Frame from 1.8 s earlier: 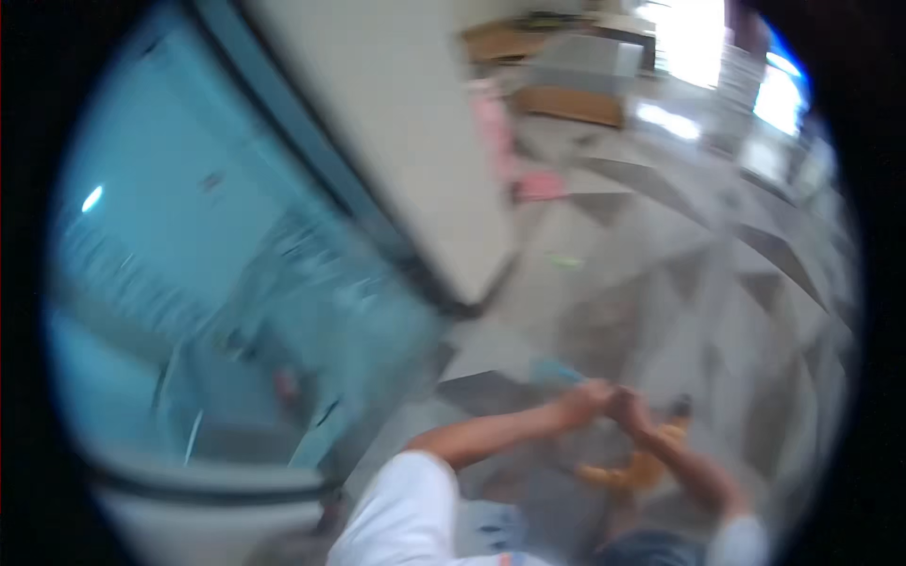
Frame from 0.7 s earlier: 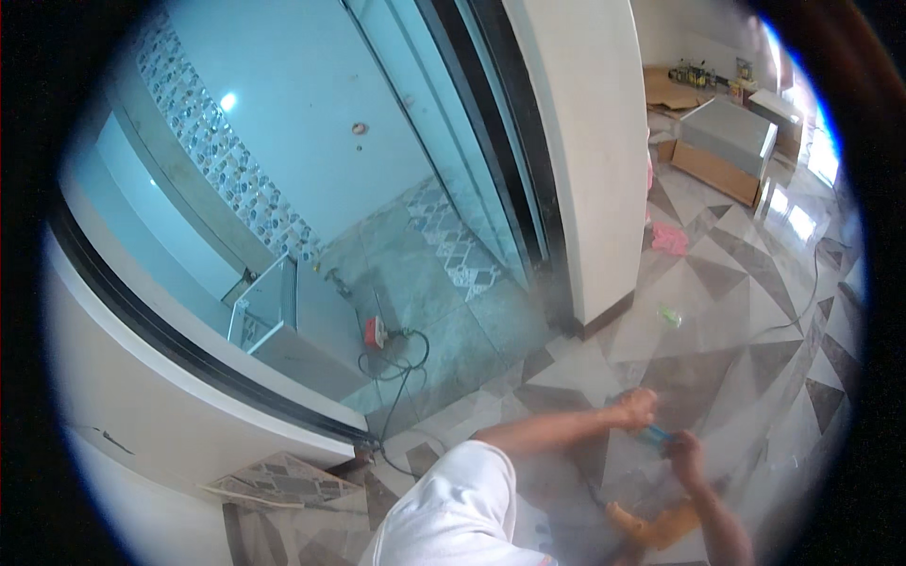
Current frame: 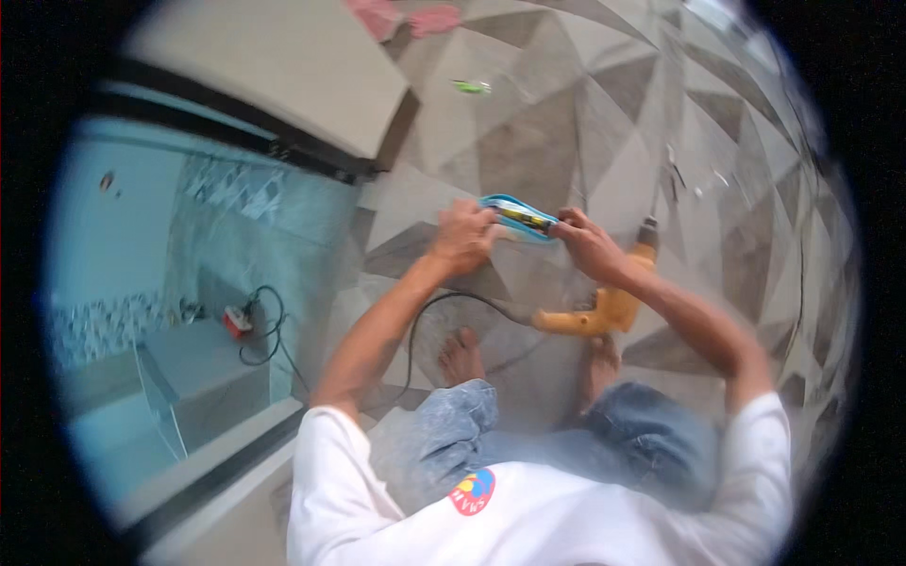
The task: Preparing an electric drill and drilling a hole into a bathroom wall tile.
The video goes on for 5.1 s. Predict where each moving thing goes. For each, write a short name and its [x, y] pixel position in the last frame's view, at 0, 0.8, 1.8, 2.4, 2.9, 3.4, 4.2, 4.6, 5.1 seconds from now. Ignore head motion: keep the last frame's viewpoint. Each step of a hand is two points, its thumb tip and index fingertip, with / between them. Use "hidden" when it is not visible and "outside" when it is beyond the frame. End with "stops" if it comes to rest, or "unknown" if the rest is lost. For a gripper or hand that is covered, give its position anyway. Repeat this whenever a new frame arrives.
blue cartoon zip pouch: [520, 218] [517, 242] [526, 246] [528, 243] [528, 236] [530, 234] [537, 229] [531, 221] [512, 232]
yellow and black pen-like tool: [521, 216] hidden hidden hidden hidden hidden hidden hidden [478, 172]
left hand: [494, 232]/[489, 228] [491, 252]/[499, 224] [502, 258]/[506, 238] [503, 250]/[501, 239] [498, 240]/[501, 228] [508, 244]/[513, 227] [518, 229]/[516, 216] [503, 213]/[507, 195] [471, 181]/[471, 174]
right hand: [573, 243]/[556, 235] [543, 263]/[542, 235] [547, 265]/[543, 226] [551, 260]/[542, 220] [550, 250]/[543, 213] [549, 248]/[542, 210] [552, 246]/[547, 214] [556, 236]/[553, 210] [546, 229]/[541, 220]

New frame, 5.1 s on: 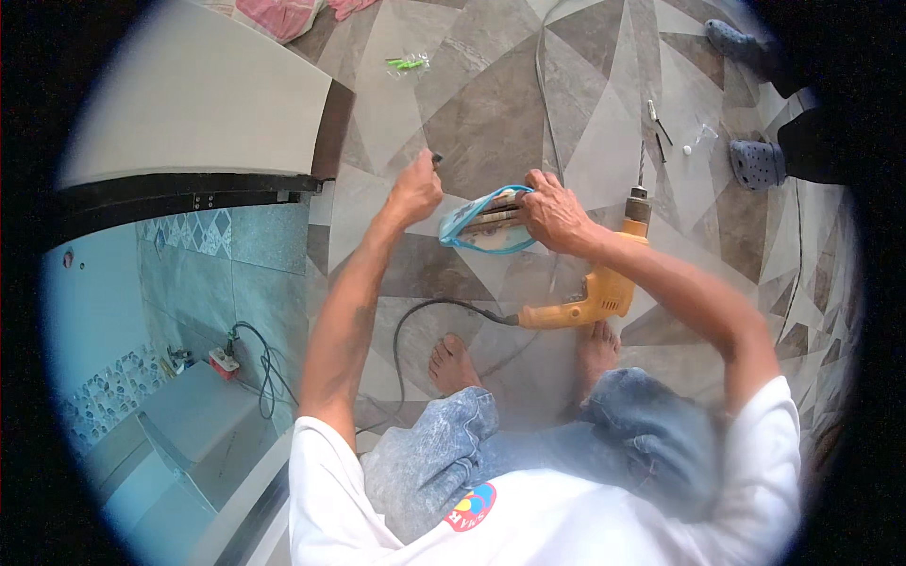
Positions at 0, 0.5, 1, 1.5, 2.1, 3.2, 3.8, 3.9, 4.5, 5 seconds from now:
blue cartoon zip pouch: [487, 222] [486, 215] [501, 220] [499, 212] [485, 202] [504, 202] [494, 196] [498, 203] [503, 214] [519, 221]
yellow and black pen-like tool: [436, 158] [433, 177] [404, 156] stops
left hand: [429, 171]/[428, 162] [444, 188]/[444, 165] [475, 242]/[470, 231] [471, 223]/[468, 212] [428, 171]/[411, 165] [479, 202]/[482, 187] [471, 192]/[474, 178] [473, 209]/[478, 199] [494, 217]/[500, 199] [485, 220]/[488, 204]
right hand: [526, 214]/[519, 204] [518, 219]/[522, 210] [516, 224]/[520, 208] [524, 216]/[512, 196] [513, 219]/[502, 199] [545, 214]/[535, 205] [520, 224]/[517, 215] [523, 223]/[522, 215] [511, 222]/[516, 208] [649, 125]/[648, 117]

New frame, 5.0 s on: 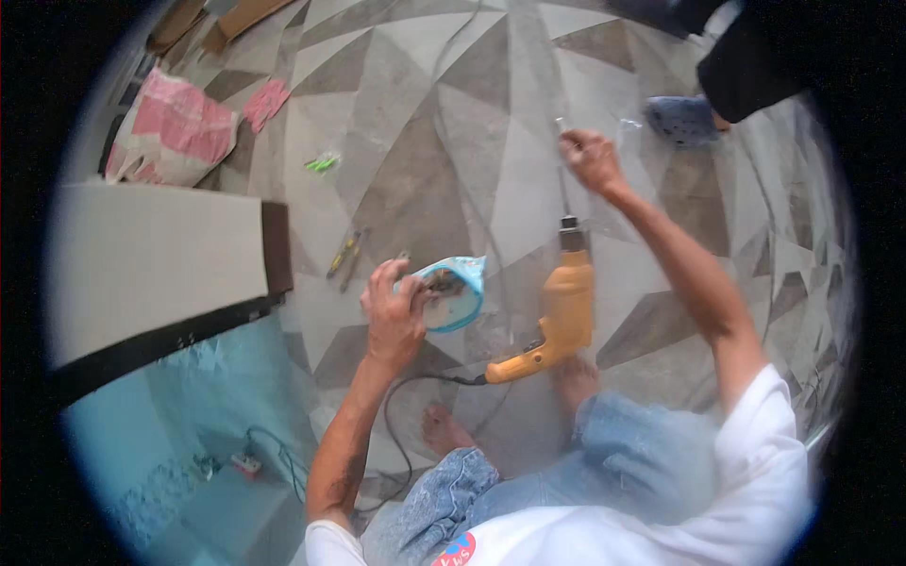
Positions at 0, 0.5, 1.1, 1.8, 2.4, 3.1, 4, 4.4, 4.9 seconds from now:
long masonry drill bit: hidden [426, 262] [516, 285] [520, 299] [512, 309] [510, 309] [509, 316] [518, 318] [523, 324]
white plastic wall anchor: [562, 126] [522, 115] [537, 218] [530, 253] [516, 258] [511, 261] [515, 264] stops
left hand: [423, 298]/[421, 283] [428, 264]/[434, 257] [513, 298]/[524, 291] [518, 310]/[525, 305] [505, 325]/[514, 316] [506, 324]/[515, 316] [503, 333]/[510, 326] [512, 334]/[520, 331] [522, 337]/[532, 339]
right hand: [563, 144]/[562, 134] [525, 126]/[520, 117] [545, 237]/[518, 207] [535, 260]/[511, 252] [527, 270]/[507, 256] [522, 276]/[500, 260] [522, 285]/[503, 266] [532, 284]/[509, 273] [530, 271]/[499, 269]

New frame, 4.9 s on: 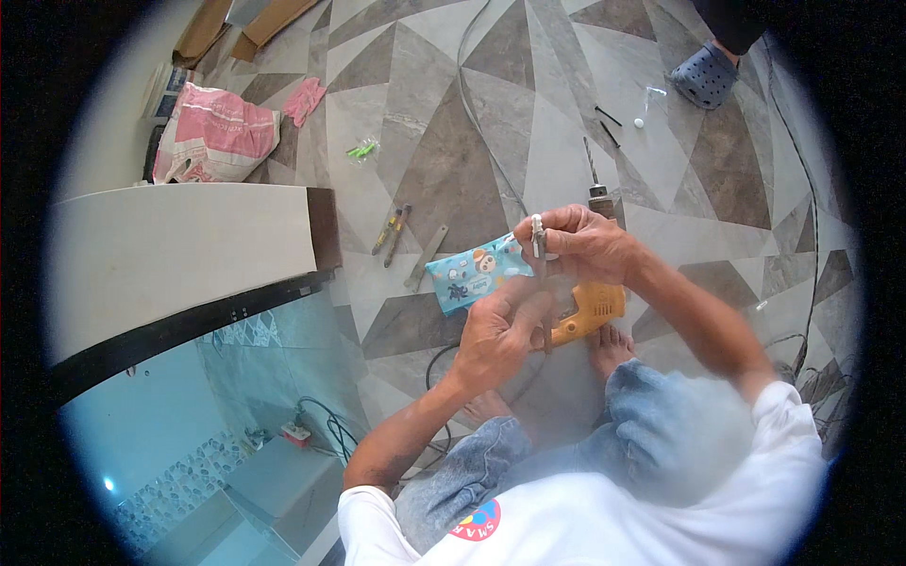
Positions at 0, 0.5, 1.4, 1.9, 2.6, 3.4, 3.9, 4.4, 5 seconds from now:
yellow electric drill: [599, 300] [599, 300] [599, 300] [599, 300] [603, 282] [610, 299] [620, 291] stops
long masonry drill bit: [544, 286] [544, 287] [546, 287] [499, 184] [525, 171] stops
white plastic wall anchor: [537, 228] [537, 229] [538, 227] [540, 121] [506, 104] stops
left hand: [543, 299]/[554, 302] [541, 297]/[551, 297] [539, 290]/[550, 295] [504, 178]/[510, 184] [475, 181]/[469, 179] [429, 260]/[428, 253] [413, 445]/[412, 441] [466, 486]/[463, 485] [347, 429]/[334, 438]
right hand: [546, 234]/[519, 234] [548, 232]/[530, 232] [549, 227]/[533, 229] [534, 126]/[536, 125] [583, 218]/[610, 208] [596, 242]/[610, 224] [620, 228]/[629, 209] [621, 217]/[635, 203] [626, 221]/[640, 205]

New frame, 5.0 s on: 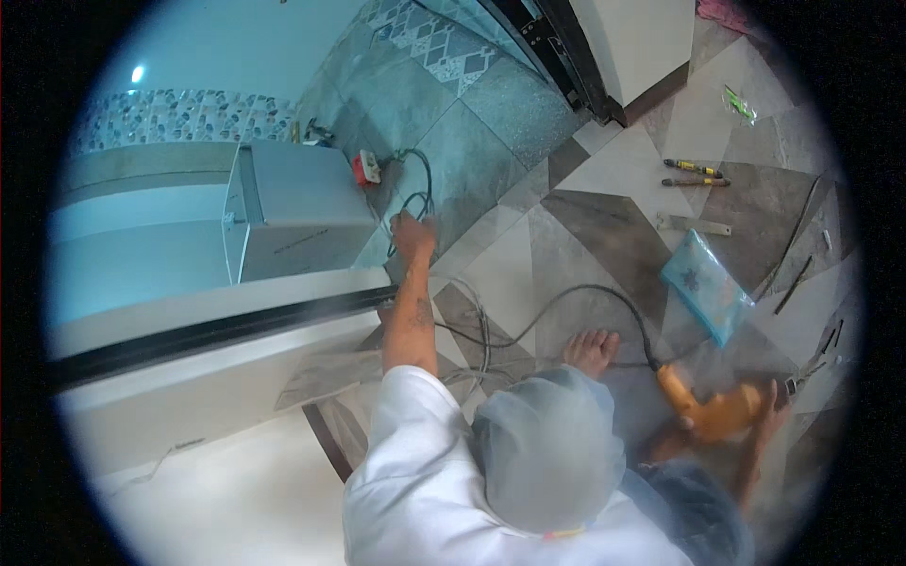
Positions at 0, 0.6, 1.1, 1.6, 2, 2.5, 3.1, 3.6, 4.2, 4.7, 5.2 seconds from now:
yellow electric drill: [725, 412] [730, 407] [730, 407] [730, 407] [730, 407] [730, 407] [730, 407] [730, 407] [732, 413] [743, 421] [734, 425]
red and white extension socket: [365, 168] [387, 161] [449, 197] [451, 200] [458, 213] [459, 211] stops
black power plug with cord: [388, 157] [412, 169] [450, 228] [443, 225] [452, 237] [451, 236] [458, 265] [501, 273] [543, 261] [766, 340] [788, 357]
left hand: [424, 219]/[401, 211] [457, 211]/[449, 205] [448, 317]/[439, 310] [457, 215]/[444, 216] [458, 229]/[452, 231] [457, 225]/[452, 226] [470, 260]/[468, 254] [502, 275]/[490, 259] [555, 274]/[555, 265] [762, 375]/[757, 371] [778, 385]/[777, 381]
right hand: [775, 384]/[782, 383] [796, 407]/[809, 406] [775, 421]/[786, 421] [777, 429]/[782, 427] [776, 425]/[779, 421] [767, 419]/[777, 412] [764, 420]/[772, 413] [770, 421]/[771, 419] [783, 385]/[774, 379] [779, 394]/[780, 377] [773, 406]/[773, 383]

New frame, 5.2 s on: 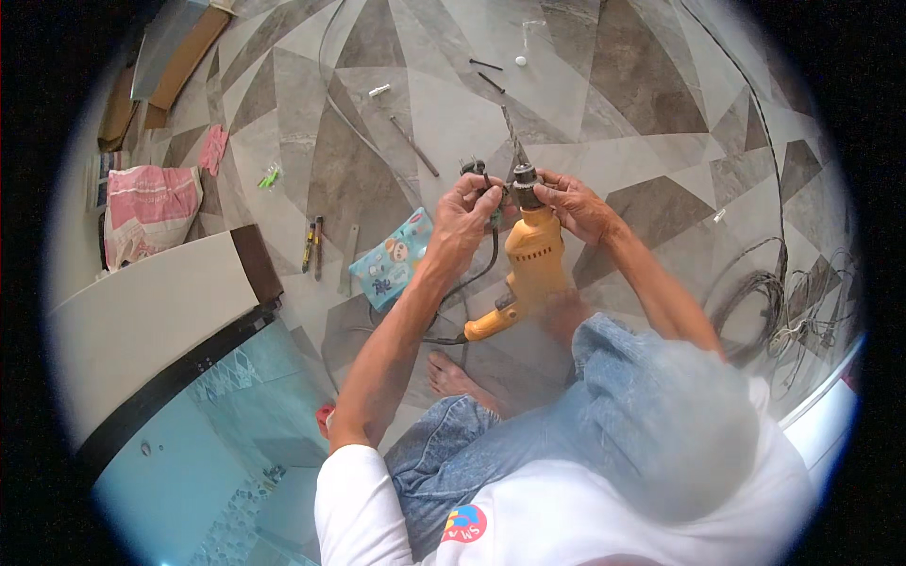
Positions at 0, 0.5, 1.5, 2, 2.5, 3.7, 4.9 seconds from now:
black power plug with cord: [473, 171] [472, 165] [474, 165] [467, 158] [489, 160] hidden hidden
left hand: [499, 190]/[501, 187] [501, 185]/[502, 183] [504, 188]/[504, 184] [496, 186]/[485, 183] [492, 169]/[491, 181] [500, 167]/[500, 177] [498, 158]/[505, 173]
right hand: [538, 187]/[520, 178] [539, 182]/[516, 180] [532, 187]/[522, 181] [526, 176]/[523, 177] [513, 164]/[517, 177] stops

